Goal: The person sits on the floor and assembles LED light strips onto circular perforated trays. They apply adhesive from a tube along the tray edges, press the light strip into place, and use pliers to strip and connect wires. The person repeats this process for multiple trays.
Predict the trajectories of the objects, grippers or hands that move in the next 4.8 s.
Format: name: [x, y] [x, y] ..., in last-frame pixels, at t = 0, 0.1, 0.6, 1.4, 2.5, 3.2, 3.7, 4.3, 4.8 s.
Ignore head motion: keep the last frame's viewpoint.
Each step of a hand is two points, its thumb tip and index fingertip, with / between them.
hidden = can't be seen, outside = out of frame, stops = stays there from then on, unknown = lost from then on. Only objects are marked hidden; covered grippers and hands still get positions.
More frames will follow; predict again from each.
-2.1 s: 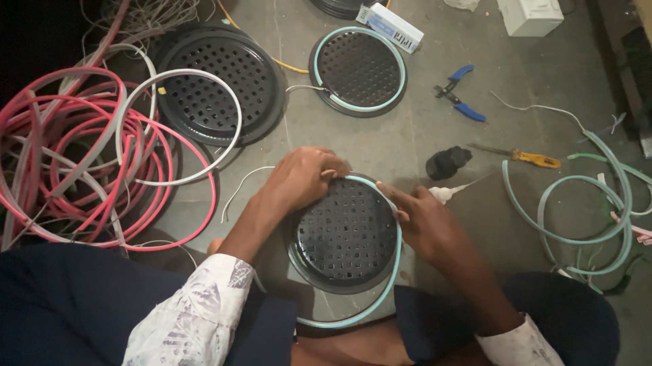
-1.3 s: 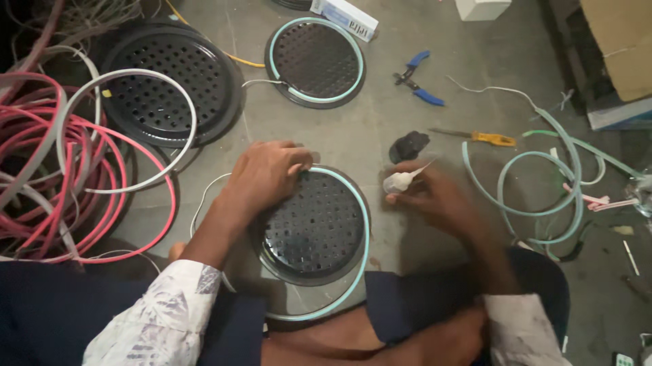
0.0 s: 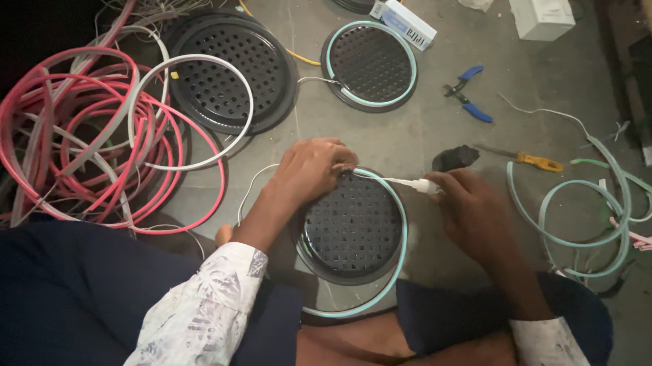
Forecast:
black round perforated tray: [350, 227] [351, 228] [351, 227] [352, 227] [351, 225] [352, 223] [355, 223] [359, 219] [359, 214]
light blue LED strip with white wire: [385, 292] [386, 291] [386, 292] [387, 292] [384, 291] [382, 293] [380, 295] [385, 292] [384, 278]
small white glue bottle with long nozzle: [426, 186] [425, 186] [424, 182] [425, 181] [479, 177] [477, 194] stops
left hand: [340, 166]/[351, 163] [340, 166]/[351, 163] [337, 167]/[350, 164] [339, 168]/[351, 164] [340, 173]/[353, 165] [342, 175]/[353, 166] [346, 176]/[354, 167] [338, 169]/[329, 147] [333, 220]/[296, 221]
right hand: [440, 199]/[431, 178] [439, 197]/[431, 178] [444, 193]/[431, 173] [446, 189]/[434, 172] [477, 192]/[484, 174] [479, 226]/[491, 224] [396, 205]/[394, 179] [401, 221]/[395, 179] [404, 201]/[395, 166]

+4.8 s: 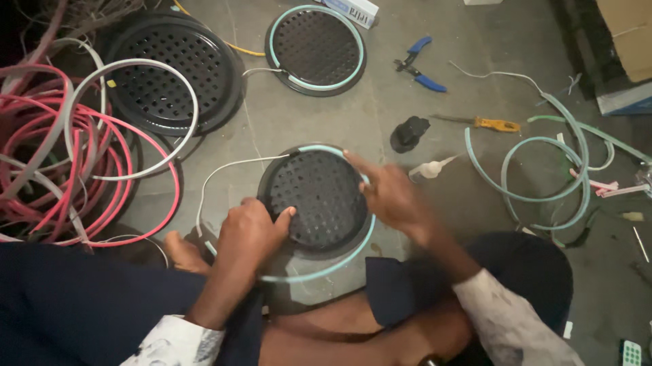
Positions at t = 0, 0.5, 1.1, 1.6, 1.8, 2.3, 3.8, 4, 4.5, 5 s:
black round perforated tray: [317, 201] [326, 193] [326, 194] [326, 192] [327, 194] [321, 201] stops
light blue LED strip with white wire: [348, 260] [364, 257] [364, 234] [364, 230] [365, 231] [370, 226] [369, 222] stops
left hand: [293, 211]/[257, 217] [277, 244]/[249, 248] [252, 188]/[240, 200] [273, 196]/[247, 203] [287, 198]/[258, 187] [276, 212]/[254, 236] [296, 143]/[300, 141] [309, 140]/[301, 137] [316, 141]/[313, 137] [320, 115]/[318, 117]
right hand: [359, 183]/[345, 149] [367, 170]/[348, 143] [374, 177]/[347, 145] [371, 176]/[357, 144] [375, 177]/[376, 164] [367, 174]/[357, 149] stops

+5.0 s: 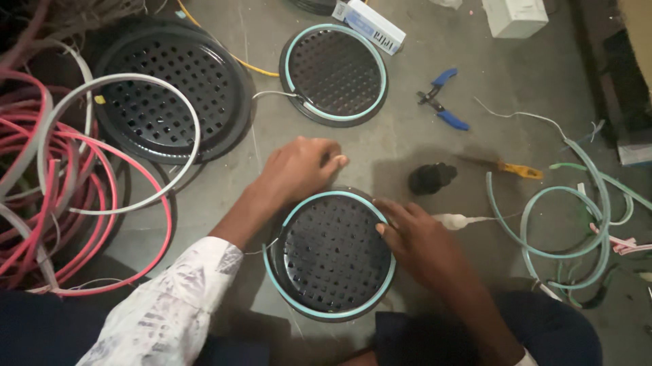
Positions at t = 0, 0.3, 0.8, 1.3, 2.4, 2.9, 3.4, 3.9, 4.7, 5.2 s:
black round perforated tray: [332, 253] [334, 252] [333, 252] [317, 253] [311, 262] [319, 247] [327, 249] [326, 249] [318, 248] [318, 252]
light blue LED strip with white wire: [388, 280] [391, 277] [389, 279] [380, 257] [373, 260] [369, 214] [375, 213] [373, 211] [363, 209] [362, 210]
small white glue bottle with long nozzle: [452, 221] [452, 221] [452, 221] [452, 221] [452, 221] [452, 221] [452, 221] [461, 218] [383, 194] [377, 196]
left hand: [340, 159]/[336, 159] [329, 184]/[343, 177] [333, 179]/[348, 167] [285, 207]/[286, 192] [285, 203]/[296, 193] [293, 220]/[282, 183] [289, 204]/[278, 198] [288, 204]/[280, 195] [267, 209]/[284, 194] [273, 209]/[288, 200]
right hand: [382, 231]/[378, 201] [381, 228]/[379, 203] [381, 229]/[379, 204] [375, 230]/[372, 207] [367, 234]/[356, 212] [363, 224]/[375, 211] [443, 251]/[468, 253] [452, 218]/[447, 212] [392, 208]/[388, 182] [392, 208]/[385, 185]

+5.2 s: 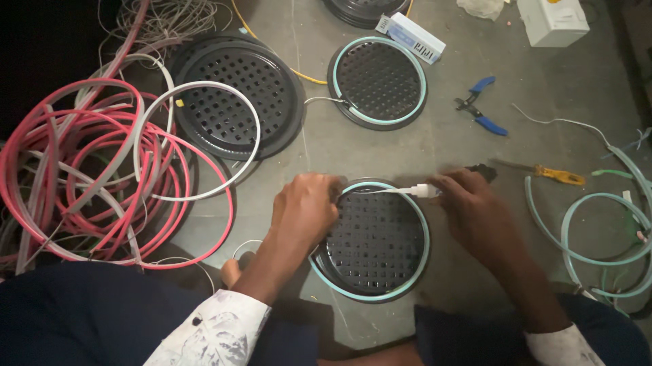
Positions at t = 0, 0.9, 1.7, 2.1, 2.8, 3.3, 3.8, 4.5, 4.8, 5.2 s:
light blue LED strip with white wire: [413, 202] [415, 205] [419, 205] [418, 208] [413, 190] [412, 188] [399, 189] stops
small white glue bottle with long nozzle: [426, 190] [424, 188] [430, 189] [439, 192] [441, 196] [452, 185] [443, 193] [435, 191] [436, 189] [443, 190]
left hand: [329, 198]/[342, 190] [332, 196]/[342, 191] [331, 199]/[342, 191] [331, 197]/[341, 191] [349, 214]/[336, 178] [346, 185]/[341, 176] [338, 193]/[352, 180] [338, 192]/[350, 186] stops
right hand: [441, 202]/[434, 180] [440, 198]/[434, 177] [447, 199]/[438, 177] [454, 205]/[448, 181] [440, 207]/[438, 199] [459, 199]/[457, 178] [453, 204]/[449, 183] [448, 199]/[443, 179] [452, 199]/[444, 176] [461, 204]/[451, 178]

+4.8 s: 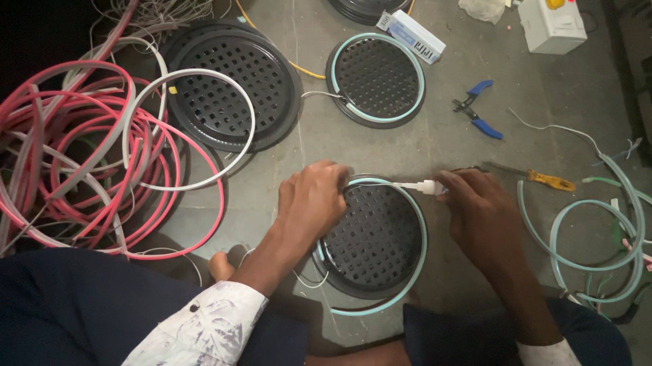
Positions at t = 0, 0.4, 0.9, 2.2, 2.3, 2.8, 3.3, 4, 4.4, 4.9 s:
light blue LED strip with white wire: [397, 188] [399, 188] [395, 183] [363, 174] stops
small white glue bottle with long nozzle: [432, 187] [439, 189] [450, 204] [437, 189] [435, 187] [433, 183] [435, 184] [460, 193] [518, 196] [498, 205]
left hand: [335, 187]/[347, 181] [337, 185]/[347, 181] [354, 220]/[347, 175] [338, 182]/[351, 172] [338, 181]/[349, 174] [337, 181]/[347, 175] [337, 182]/[348, 174] [361, 192]/[350, 171] [366, 223]/[346, 169] [354, 222]/[316, 178]
right hand: [447, 198]/[441, 175] [456, 203]/[448, 177] [452, 209]/[448, 194] [446, 198]/[444, 178] [444, 198]/[444, 178] [447, 196]/[442, 174] [448, 194]/[444, 174] [465, 201]/[466, 185] [517, 201]/[538, 195] [481, 218]/[502, 224]

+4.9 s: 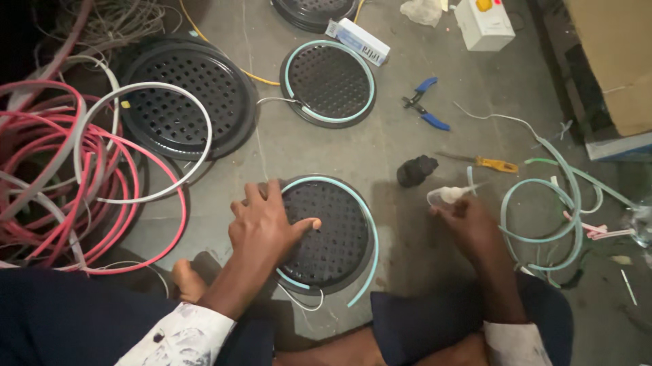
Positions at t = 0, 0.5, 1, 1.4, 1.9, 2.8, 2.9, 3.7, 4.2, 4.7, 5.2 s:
light blue LED strip with white wire: [317, 179] [315, 176] [303, 185] [305, 183] [307, 183] [312, 181] [312, 181] [309, 185] stops
small white glue bottle with long nozzle: [446, 195] [447, 193] [447, 193] [447, 193] [447, 193] [445, 196] [448, 191] [402, 194] [385, 191] stops
left hand: [315, 224]/[274, 185] [314, 221]/[268, 191] [284, 188]/[271, 184] [291, 192]/[301, 178] [295, 194]/[307, 177] [296, 193]/[307, 179] [295, 195]/[307, 178] [292, 195]/[304, 182] stops
right hand: [434, 209]/[454, 212] [371, 214]/[372, 216] [379, 206]/[371, 187] [377, 209]/[369, 186] [375, 214]/[360, 187] [444, 200]/[444, 191] [448, 196]/[453, 190] [411, 205]/[407, 186] [401, 201]/[393, 181] [404, 199]/[393, 178] [403, 197]/[393, 175]

